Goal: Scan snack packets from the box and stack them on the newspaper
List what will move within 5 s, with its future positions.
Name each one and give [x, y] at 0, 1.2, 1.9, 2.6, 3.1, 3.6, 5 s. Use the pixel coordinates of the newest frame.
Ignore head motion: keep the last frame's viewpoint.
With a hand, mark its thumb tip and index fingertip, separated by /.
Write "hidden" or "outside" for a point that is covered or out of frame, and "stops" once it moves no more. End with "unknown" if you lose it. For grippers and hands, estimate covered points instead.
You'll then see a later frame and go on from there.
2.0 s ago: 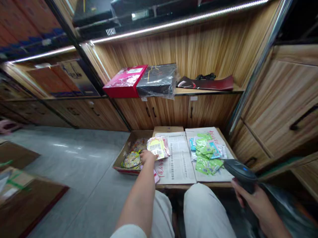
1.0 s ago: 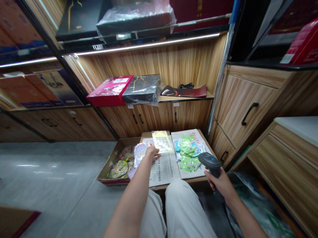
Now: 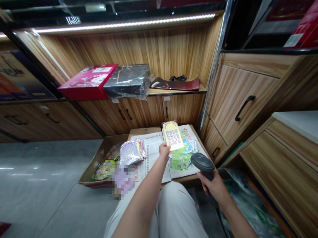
yellow packet: [172, 136] [166, 133] [171, 138] [169, 138] stops
purple packet: [130, 153] [130, 153] [130, 153] [130, 153] [130, 153] [130, 153] [165, 133]
left hand: [174, 147]/[171, 144] [165, 142]/[161, 139] [171, 150]/[167, 144] [168, 148]/[164, 145] [168, 147]/[166, 144] [151, 146]/[149, 143] [168, 144]/[165, 141]
right hand: [197, 172]/[200, 176] [198, 165]/[202, 169] [197, 167]/[202, 172] [196, 168]/[200, 172] [196, 168]/[200, 172] [192, 170]/[196, 173] [190, 171]/[194, 172]

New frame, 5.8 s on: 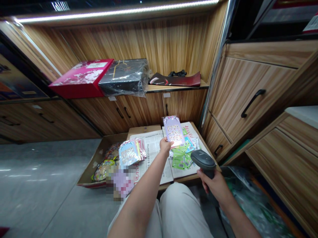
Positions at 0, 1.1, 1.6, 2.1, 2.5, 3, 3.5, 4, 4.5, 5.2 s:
black barcode scanner: [205, 164] [213, 163] [213, 165] [210, 166] [209, 166] [210, 166] [205, 168] [205, 169] [204, 167] [205, 163]
purple packet: [174, 131] [165, 127] [175, 139] [177, 138] [178, 137] [177, 142] stops
light blue packet: [128, 153] [128, 153] [128, 153] [128, 153] [128, 153] [128, 153] [128, 153] [128, 153] [161, 132] [178, 130]
left hand: [176, 142]/[173, 139] [167, 136]/[164, 133] [169, 146]/[165, 141] [174, 145]/[170, 138] [180, 149]/[178, 141] [174, 146]/[172, 138] [134, 156]/[122, 156] [132, 156]/[120, 153] [163, 142]/[159, 140] [177, 141]/[175, 139]
right hand: [197, 169]/[200, 173] [204, 167]/[207, 170] [204, 168]/[208, 172] [202, 169]/[206, 173] [201, 170]/[205, 173] [200, 171]/[205, 174] [196, 174]/[200, 177] [195, 175]/[200, 177] [194, 174]/[198, 175] [196, 167]/[200, 171]

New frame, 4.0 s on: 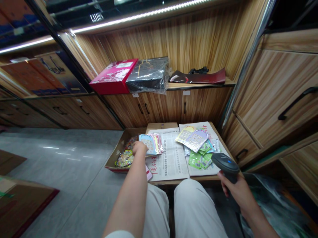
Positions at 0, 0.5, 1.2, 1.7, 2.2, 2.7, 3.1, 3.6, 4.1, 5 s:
black barcode scanner: [227, 168] [227, 166] [227, 162] [230, 161] [235, 163] [231, 164] [230, 165] [228, 166] [224, 166] [229, 165]
light blue packet: [148, 143] [181, 127] [200, 126] [196, 123] [200, 135] [196, 134] [192, 133] stops
pink packet: hidden [149, 144] [149, 144] [149, 144] [149, 144] [149, 144] [149, 144] [149, 144] [148, 144] [198, 129]
left hand: [151, 147]/[141, 143] [181, 137]/[178, 135] [196, 138]/[193, 136] [194, 135]/[189, 131] [191, 141]/[190, 135] [190, 143]/[189, 137] [188, 144]/[187, 137] [152, 148]/[142, 146] [148, 146]/[144, 142] [195, 138]/[194, 136]
right hand: [216, 172]/[220, 175] [216, 171]/[219, 173] [218, 164]/[221, 169] [220, 163]/[223, 167] [224, 165]/[228, 170] [219, 168]/[225, 171] [219, 168]/[223, 172] [216, 169]/[221, 173] [214, 169]/[217, 172] [218, 167]/[222, 174]

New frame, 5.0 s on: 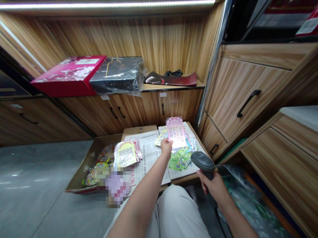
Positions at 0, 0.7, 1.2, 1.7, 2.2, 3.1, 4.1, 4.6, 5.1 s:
black barcode scanner: [205, 166] [210, 164] [212, 164] [210, 165] [209, 167] [202, 168] [204, 165] [203, 164] [208, 164]
pink packet: [176, 132] [172, 132] [177, 142] [178, 141] [177, 144] [177, 144] [177, 144] [177, 144] hidden
yellow packet: [125, 154] [125, 154] [125, 154] [125, 154] [125, 154] [123, 154] [173, 136] [170, 133] [178, 143]
left hand: [173, 141]/[173, 140] [171, 139]/[169, 137] [172, 143]/[169, 139] [175, 150]/[176, 145] [157, 146]/[157, 141] [124, 158]/[117, 154] [173, 148]/[172, 144] [170, 144]/[168, 140] [170, 145]/[169, 139]
right hand: [196, 170]/[200, 176] [200, 166]/[204, 170] [202, 168]/[207, 171] [200, 169]/[205, 171] [198, 172]/[203, 174] [191, 175]/[196, 175] [195, 171]/[199, 173] [194, 169]/[198, 173] [198, 168]/[202, 172]

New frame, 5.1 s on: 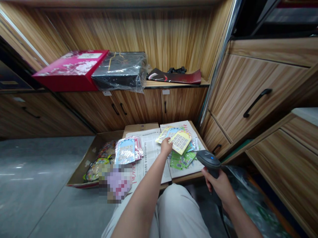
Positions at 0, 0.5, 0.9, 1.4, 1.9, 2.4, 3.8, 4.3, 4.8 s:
black barcode scanner: [211, 165] [209, 165] [208, 165] [205, 167] [200, 167] [203, 167] [204, 163] [210, 164] [212, 165]
light blue packet: [125, 151] [125, 151] [125, 151] [125, 151] [124, 152] hidden [177, 130] [170, 133] [177, 139]
left hand: [172, 143]/[171, 138] [178, 149]/[176, 143] [177, 149]/[176, 142] [147, 147]/[144, 143] [130, 157]/[116, 157] unknown
right hand: [201, 168]/[204, 172] [199, 170]/[203, 172] [198, 170]/[203, 172] [195, 172]/[199, 174] [191, 172]/[196, 174] [193, 173]/[197, 174] [195, 166]/[198, 170] [200, 169]/[204, 171] [203, 168]/[207, 172]

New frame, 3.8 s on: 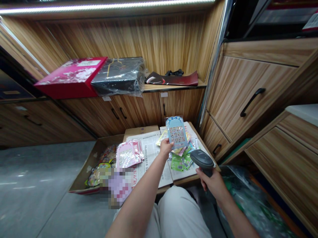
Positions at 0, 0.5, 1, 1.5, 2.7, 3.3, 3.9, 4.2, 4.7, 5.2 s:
black barcode scanner: [204, 163] [210, 165] [212, 166] [214, 166] [208, 170] [206, 168] [206, 168] [206, 169] [205, 169] [206, 167]
light blue packet: [176, 132] [170, 135] [177, 140] [182, 141] [183, 145] stops
pink packet: [127, 155] [127, 155] [127, 155] [127, 155] [127, 155] [127, 155] [129, 155] [130, 156] [123, 154] [165, 132]
left hand: [176, 144]/[175, 140] [168, 142]/[165, 137] [176, 149]/[172, 143] [182, 153]/[180, 144] [133, 156]/[126, 155] [130, 163]/[114, 162] [137, 161]/[121, 159] [134, 164]/[121, 162] [122, 157]/[119, 155] [165, 139]/[162, 137]
right hand: [195, 167]/[199, 171] [200, 170]/[204, 172] [203, 169]/[207, 173] [204, 169]/[207, 173] [198, 175]/[203, 178] [196, 174]/[199, 176] stops

